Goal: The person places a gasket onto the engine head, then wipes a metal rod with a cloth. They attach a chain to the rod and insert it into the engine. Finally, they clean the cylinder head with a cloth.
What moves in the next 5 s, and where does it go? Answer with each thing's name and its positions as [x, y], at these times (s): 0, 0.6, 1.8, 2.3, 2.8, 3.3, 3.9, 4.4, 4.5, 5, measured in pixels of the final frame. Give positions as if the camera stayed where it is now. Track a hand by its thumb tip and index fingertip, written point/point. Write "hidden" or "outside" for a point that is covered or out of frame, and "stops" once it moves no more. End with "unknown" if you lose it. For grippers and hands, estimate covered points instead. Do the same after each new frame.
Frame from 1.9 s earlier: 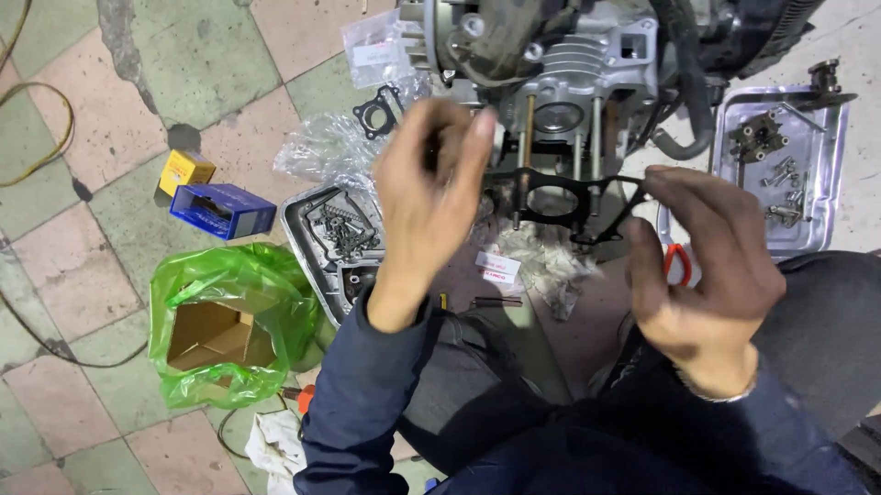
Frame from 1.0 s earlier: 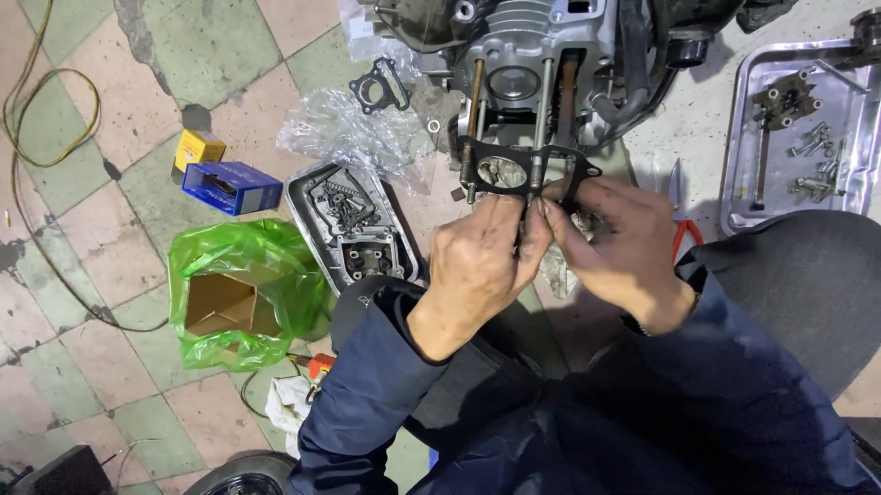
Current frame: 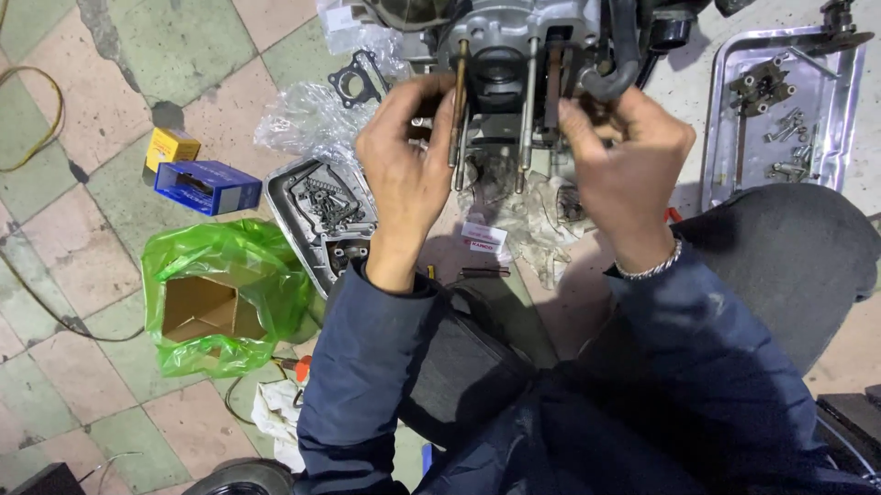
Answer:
left hand: [451, 98]/[454, 87] [461, 86]/[455, 95] [517, 151]/[520, 146] [524, 133]/[521, 114] [520, 140]/[524, 128] [525, 138]/[514, 131] [555, 152]/[522, 132] [533, 165]/[509, 151] [538, 168]/[501, 140] [557, 237]/[533, 202]
right hand: [566, 100]/[582, 92] [565, 98]/[579, 91] [538, 147]/[542, 147] [553, 126]/[567, 107] [551, 133]/[558, 111] [560, 115]/[572, 102] [553, 140]/[559, 106] [559, 112]/[571, 106] [553, 119]/[585, 102] [566, 96]/[600, 92]

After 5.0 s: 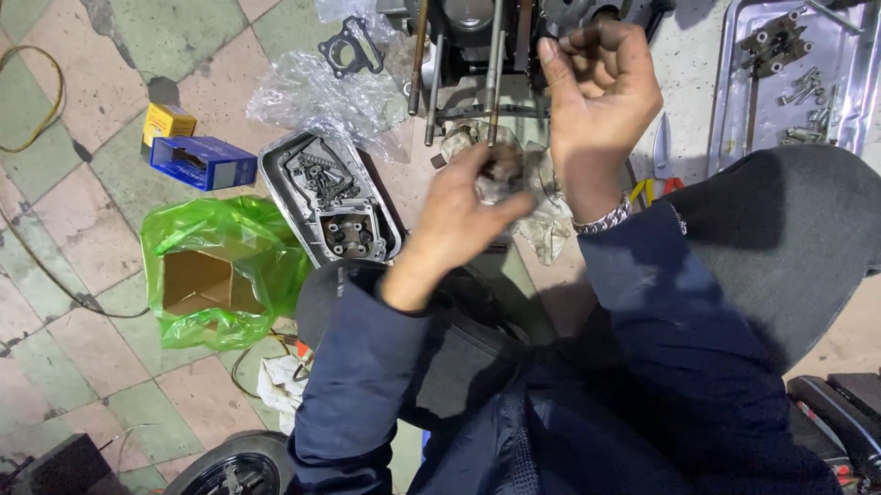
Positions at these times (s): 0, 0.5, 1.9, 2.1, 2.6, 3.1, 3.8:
black head gasket: [482, 66] [469, 69] [469, 61] [463, 66] hidden hidden hidden
long dark chain guide rod: [753, 104] [753, 104] [753, 104] [753, 104] [753, 104] [753, 104] [766, 227]
left hand: [536, 200]/[515, 166] [420, 19]/[400, 2] [413, 19]/[387, 9] [422, 24]/[388, 28] [423, 94]/[405, 121] [645, 154]/[640, 140] [646, 181]/[643, 182]
right hand: [543, 45]/[579, 38] [539, 43]/[553, 50] [552, 38]/[566, 39] [550, 40]/[562, 38] [618, 118]/[635, 111] [740, 162]/[743, 159] [777, 253]/[772, 276]

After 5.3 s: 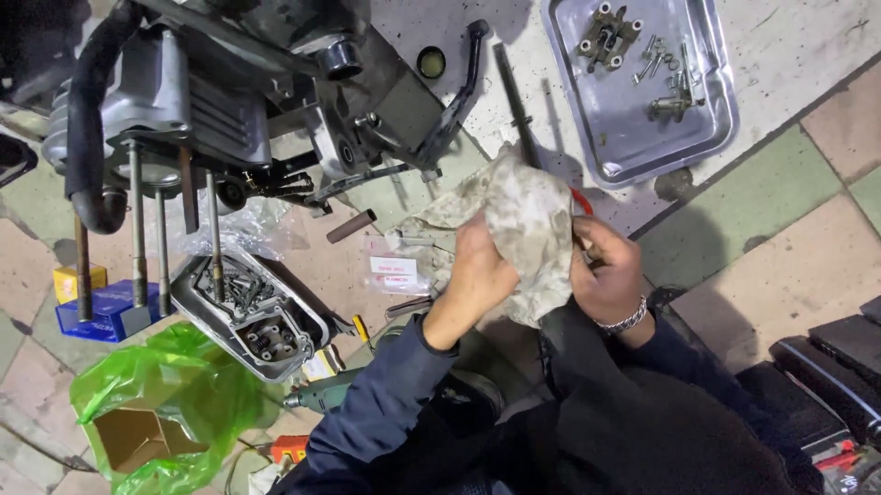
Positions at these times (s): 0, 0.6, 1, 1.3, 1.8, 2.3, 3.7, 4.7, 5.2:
long dark chain guide rod: [526, 138] [602, 116] [534, 136] [520, 153] [506, 180] [517, 183] [525, 188] [512, 136] [540, 109]
dirty whitish cloth: [516, 220] [528, 187] [503, 197] [497, 189] [486, 187] [476, 167] [485, 140] [497, 166] [488, 186]
left hand: [545, 233]/[527, 211] [516, 221]/[513, 189] [559, 210]/[552, 204] [506, 158]/[489, 132] [481, 168]/[465, 127] [490, 136]/[483, 114] [491, 123]/[497, 104] [511, 163]/[522, 166] [522, 184]/[537, 160]
right hand: [566, 228]/[561, 222] [595, 220]/[596, 209] [563, 227]/[561, 218] [553, 240]/[551, 225] [541, 248]/[536, 231] [532, 240]/[532, 234] [552, 247]/[549, 245] [539, 203]/[538, 207] [605, 125]/[594, 115]

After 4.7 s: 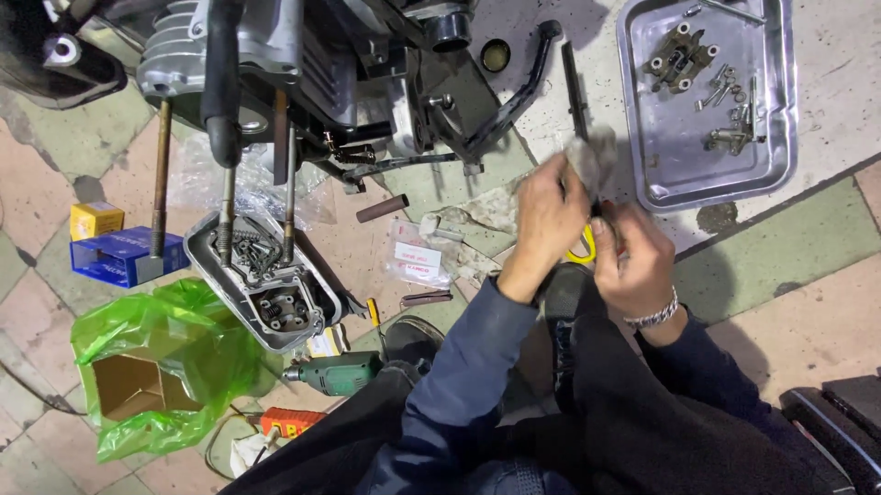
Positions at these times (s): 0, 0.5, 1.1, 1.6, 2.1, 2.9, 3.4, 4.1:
long dark chain guide rod: [584, 144] [613, 123] [678, 91] [709, 82] [711, 110] [683, 109] [706, 105] [631, 147]
dirty whitish cloth: [571, 172] [551, 191] [570, 203] [575, 226] [528, 207] [590, 200] [586, 210] [575, 186]
left hand: [580, 171]/[587, 177] [581, 195]/[601, 174] [604, 220]/[616, 203] [609, 229]/[617, 205] [499, 169]/[525, 188] [629, 201]/[628, 175] [612, 245]/[611, 224] [574, 195]/[573, 158]
right hand: [600, 217]/[596, 220] [686, 148]/[674, 137] [694, 42]/[660, 82] [745, 40]/[701, 60] [730, 90]/[713, 122] [676, 110]/[658, 134] [726, 78]/[682, 107] [646, 176]/[658, 150]

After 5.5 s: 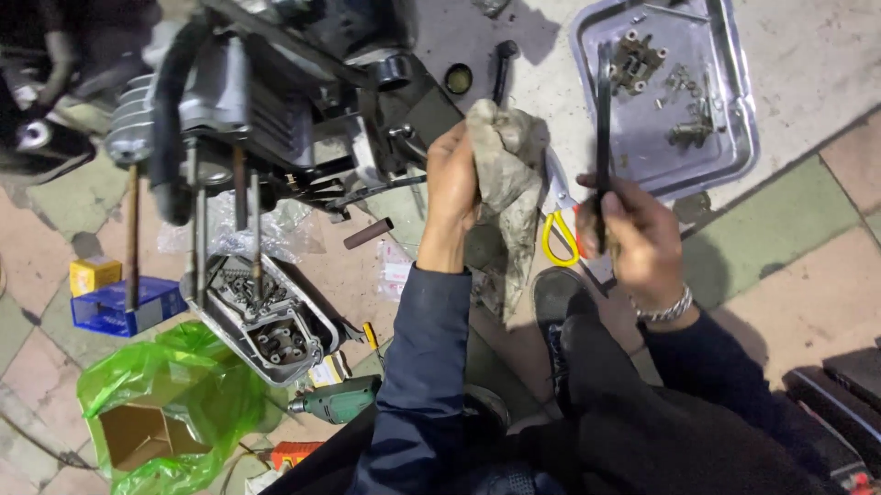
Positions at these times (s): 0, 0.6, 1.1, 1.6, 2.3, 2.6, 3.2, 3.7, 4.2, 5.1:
long dark chain guide rod: [603, 144] [593, 135] [610, 135] [553, 220] [310, 334] [287, 347] [218, 372] [309, 379] [382, 316] [360, 311]
dirty whitish cloth: [505, 186] [530, 184] [502, 227] [459, 273] [481, 235] stops
metal timing chain: [312, 187] [312, 187] hidden hidden hidden hidden hidden hidden hidden [241, 259]
left hand: [483, 115]/[494, 118] [557, 169]/[566, 167] [571, 208]/[581, 221] [509, 265]/[496, 218] [220, 378]/[216, 404] [203, 409]/[198, 389] [203, 423]/[182, 411] [234, 346]/[239, 312] [294, 262]/[295, 246] [279, 297]/[255, 288]
right hand: [609, 200]/[585, 191] [606, 157]/[614, 138] [622, 88]/[615, 109] [525, 210]/[532, 206] [415, 324]/[389, 278] [382, 309]/[356, 271] [328, 227]/[340, 180] [411, 444]/[405, 451] [423, 419]/[408, 403] [399, 406]/[374, 377]

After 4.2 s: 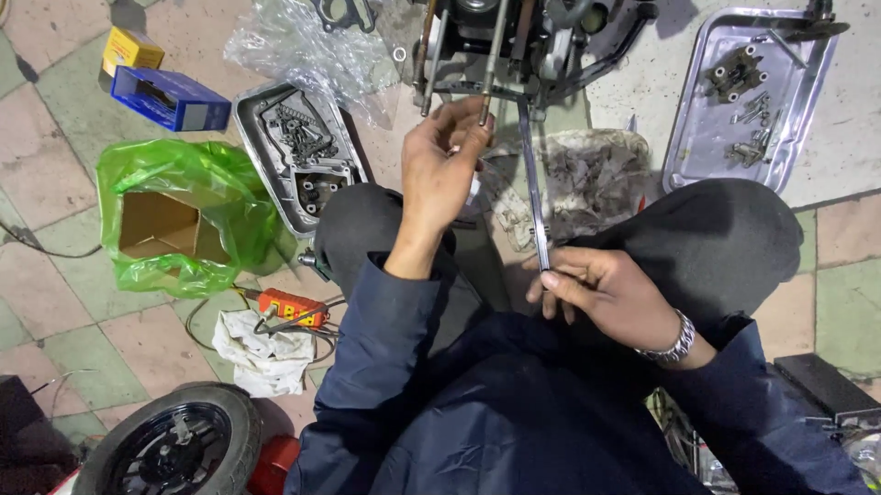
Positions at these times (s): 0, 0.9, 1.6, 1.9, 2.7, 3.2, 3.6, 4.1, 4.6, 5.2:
long dark chain guide rod: [534, 193] [524, 182] [526, 115] [511, 135] [527, 87] [523, 71] [523, 72] [519, 73] stops
metal timing chain: hidden [513, 98] [499, 70] stops
left hand: [485, 121]/[480, 108] [516, 139]/[507, 124] [520, 94]/[514, 92] [521, 89]/[515, 90] [516, 86]/[507, 85] stops
right hand: [543, 277]/[523, 266] [531, 261]/[511, 236] [521, 203]/[502, 183] [507, 235]/[491, 217] [515, 139]/[504, 115] [520, 96]/[511, 85] [519, 93]/[506, 83] [518, 96]/[507, 84] [516, 97]/[504, 85] [512, 96]/[496, 88]

